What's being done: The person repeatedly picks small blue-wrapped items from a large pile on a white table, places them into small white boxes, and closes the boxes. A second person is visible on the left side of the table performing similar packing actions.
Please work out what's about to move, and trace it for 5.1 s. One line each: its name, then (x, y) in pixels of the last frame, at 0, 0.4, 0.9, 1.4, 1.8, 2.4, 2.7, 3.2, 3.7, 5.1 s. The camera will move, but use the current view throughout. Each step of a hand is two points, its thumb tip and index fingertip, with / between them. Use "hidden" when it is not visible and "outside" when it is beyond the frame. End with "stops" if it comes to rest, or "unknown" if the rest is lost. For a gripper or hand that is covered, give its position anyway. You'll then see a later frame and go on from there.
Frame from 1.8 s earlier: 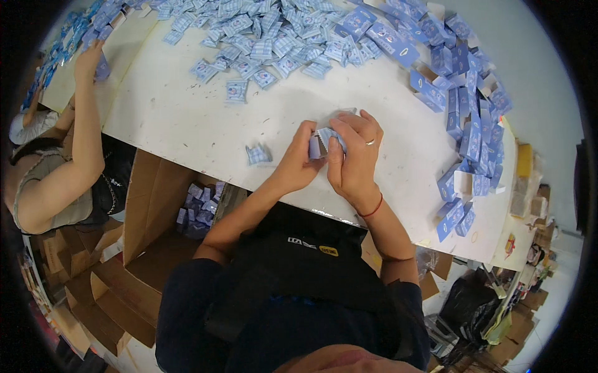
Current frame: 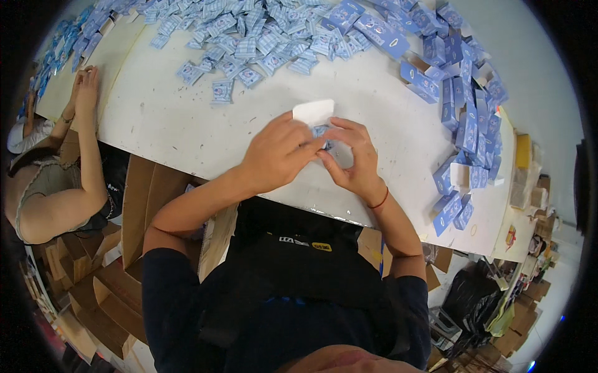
small blue carton: (318, 131) (318, 130) (321, 144) (312, 143) (285, 149) hidden hidden hidden hidden hidden
small blue carton: (420, 82) (420, 82) (420, 82) (420, 82) (420, 82) (392, 104) (371, 127) (363, 151) (360, 151) (364, 136)
bunch of light blue packets: hidden hidden hidden hidden hidden (289, 56) (308, 77) (360, 139) (361, 148) (366, 137)
left hand: (311, 153)/(315, 142) (314, 158)/(317, 146) (300, 143)/(314, 137) (303, 156)/(305, 144) (272, 164)/(274, 153) (288, 81)/(294, 56) (308, 94)/(313, 79) (341, 148)/(355, 136) (338, 152)/(355, 148) (355, 149)/(361, 144)
right hand: (322, 155)/(324, 133) (332, 142)/(336, 119) (325, 157)/(321, 147) (323, 159)/(319, 148) (359, 129)/(358, 109) (374, 118)/(387, 91) (349, 145)/(365, 112) (344, 170)/(345, 137) (342, 169)/(342, 123) (347, 154)/(357, 120)

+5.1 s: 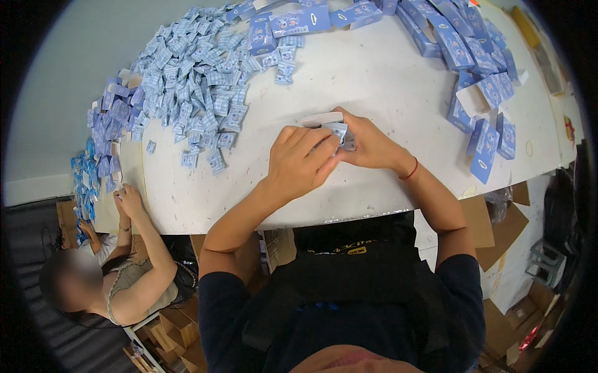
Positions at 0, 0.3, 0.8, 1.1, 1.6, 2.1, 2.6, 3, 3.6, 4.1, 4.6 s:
small blue carton: (332, 133) (333, 135) (323, 135) (323, 144) (323, 145) (326, 139) (316, 151) (210, 268) hidden hidden hidden
small blue carton: (300, 21) (300, 21) (300, 21) (300, 21) (300, 21) (300, 21) (300, 21) (301, 22) (268, 126) (284, 132) (298, 133)
bunch of light blue packets: hidden hidden hidden hidden hidden hidden (287, 69) (287, 69) (284, 57) (321, 82) (279, 131)
left hand: (331, 151)/(333, 143) (325, 151)/(325, 147) (318, 136)/(323, 119) (323, 139)/(330, 129) (317, 149)/(320, 138) (323, 150)/(319, 145) (321, 160)/(318, 141) (218, 265)/(202, 247) (286, 136)/(257, 118) (299, 140)/(277, 124) (313, 138)/(289, 124)
right hand: (336, 154)/(326, 118) (333, 154)/(325, 121) (341, 137)/(320, 109) (337, 150)/(318, 140) (340, 148)/(324, 133) (347, 151)/(339, 142) (341, 131)/(337, 124) (322, 29)/(303, 8) (284, 72)/(274, 53) (310, 91)/(305, 80) (272, 130)/(267, 116)

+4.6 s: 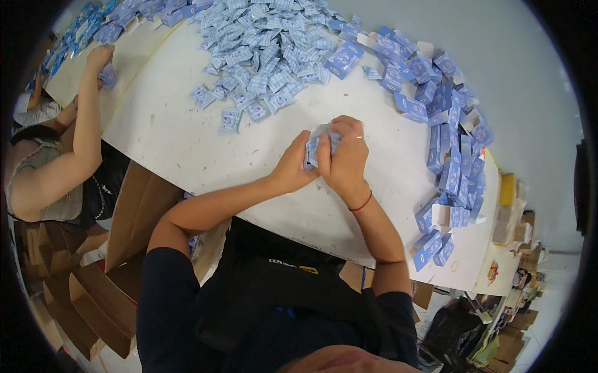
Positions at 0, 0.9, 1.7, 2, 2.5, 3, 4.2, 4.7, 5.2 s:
small blue carton: (316, 154) (319, 151) (319, 162) (317, 164) (311, 165) (322, 169) hidden hidden hidden
small blue carton: (411, 107) (411, 107) (411, 107) (411, 107) (411, 107) (411, 107) (257, 132) (252, 136) (312, 155)
bunch of light blue packets: hidden hidden hidden hidden hidden hidden (320, 98) (317, 111) (343, 154)
left hand: (325, 167)/(316, 142) (324, 169)/(318, 140) (316, 157)/(323, 150) (307, 156)/(320, 153) (313, 173)/(318, 167) (308, 180)/(310, 169) (273, 149)/(266, 122) (271, 148)/(264, 120) (330, 167)/(329, 138)
right hand: (317, 140)/(326, 128) (321, 170)/(322, 157) (320, 178)/(311, 163) (326, 173)/(318, 158) (324, 179)/(319, 164) (322, 183)/(328, 177) (301, 116)/(302, 90) (317, 119)/(323, 116) (350, 161)/(358, 150)

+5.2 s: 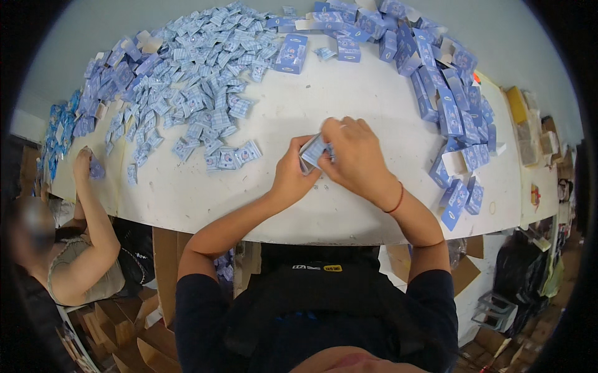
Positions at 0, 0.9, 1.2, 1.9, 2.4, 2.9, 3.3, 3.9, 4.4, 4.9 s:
small blue carton: (311, 155) (327, 154) (323, 153) (329, 165) (326, 168) (322, 167) (324, 167) (228, 238) hidden hidden
small blue carton: (466, 159) (466, 159) (466, 159) (466, 159) (466, 159) (466, 159) (466, 159) (463, 162) (282, 196) (197, 211)
left hand: (320, 163)/(308, 137) (325, 157)/(317, 147) (315, 157)/(314, 144) (315, 158)/(325, 152) (322, 174)/(321, 158) (314, 180)/(316, 172) (319, 181)/(318, 170) (216, 239)/(212, 230) (291, 217)/(256, 179) (214, 205)/(183, 195)
right hand: (330, 153)/(331, 140) (345, 154)/(344, 122) (328, 171)/(327, 158) (334, 175)/(326, 162) (337, 172)/(329, 160) (335, 182)/(326, 167) (331, 182)/(333, 175) (461, 180)/(460, 152) (299, 204)/(289, 169) (231, 163)/(221, 144)

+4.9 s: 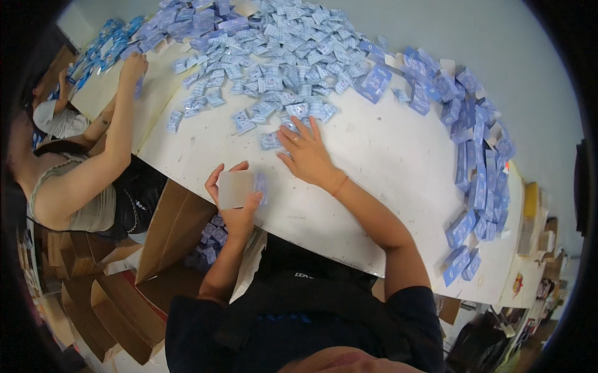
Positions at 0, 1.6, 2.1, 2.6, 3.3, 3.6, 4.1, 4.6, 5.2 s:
small blue carton: (242, 189) (349, 199) (364, 207) (365, 199) (370, 203) (369, 204) (373, 203) (365, 208) (371, 206)
bunch of light blue packets: (283, 139) (385, 183) (377, 201) (361, 198) (363, 199) (357, 203) (361, 205) hidden hidden
left hand: (261, 190)/(230, 167) (342, 211)/(327, 172) (368, 214)/(357, 191) (371, 213)/(361, 190) (363, 196)/(362, 185) (358, 205)/(362, 184) (355, 197)/(363, 193) (350, 204)/(363, 197) (345, 217)/(350, 212)
right hand: (283, 156)/(282, 134) (382, 179)/(381, 173) (372, 193)/(385, 192) (368, 202)/(367, 197) (373, 211)/(370, 201) (370, 200)/(366, 192) (372, 210)/(365, 201) (362, 218)/(362, 206) (361, 225)/(357, 209)

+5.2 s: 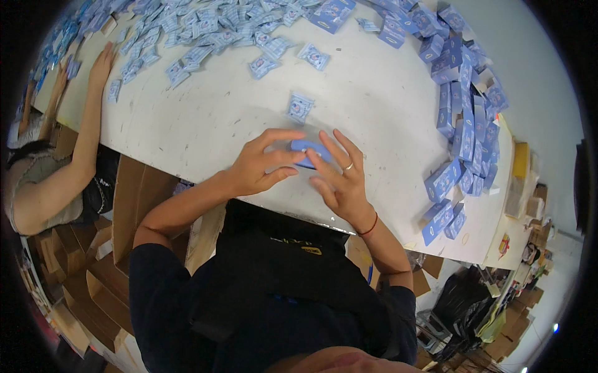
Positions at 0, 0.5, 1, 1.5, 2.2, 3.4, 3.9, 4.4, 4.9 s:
small blue carton: (309, 154) (174, 200) hidden hidden hidden hidden hidden hidden hidden
small blue carton: (392, 33) (392, 33) (285, 89) (195, 96) (283, 119) (307, 128) (301, 112) (301, 111) (296, 117)
bunch of light blue packets: hidden hidden hidden (273, 63) (306, 114) (308, 125) (301, 107) (300, 116) (294, 123)
left hand: (293, 166)/(299, 160) (167, 197)/(166, 169) (294, 109)/(285, 83) (216, 99)/(199, 86) (286, 132)/(291, 98) (309, 130)/(305, 104) (308, 126)/(301, 98) (295, 118)/(300, 93) (285, 115)/(300, 100)
right hand: (316, 174)/(308, 156) (380, 40)/(405, 34) (280, 126)/(314, 74) (252, 81)/(260, 51) (291, 112)/(304, 104) (314, 117)/(319, 114) (312, 125)/(302, 115) (319, 133)/(316, 104) (310, 123)/(300, 108)

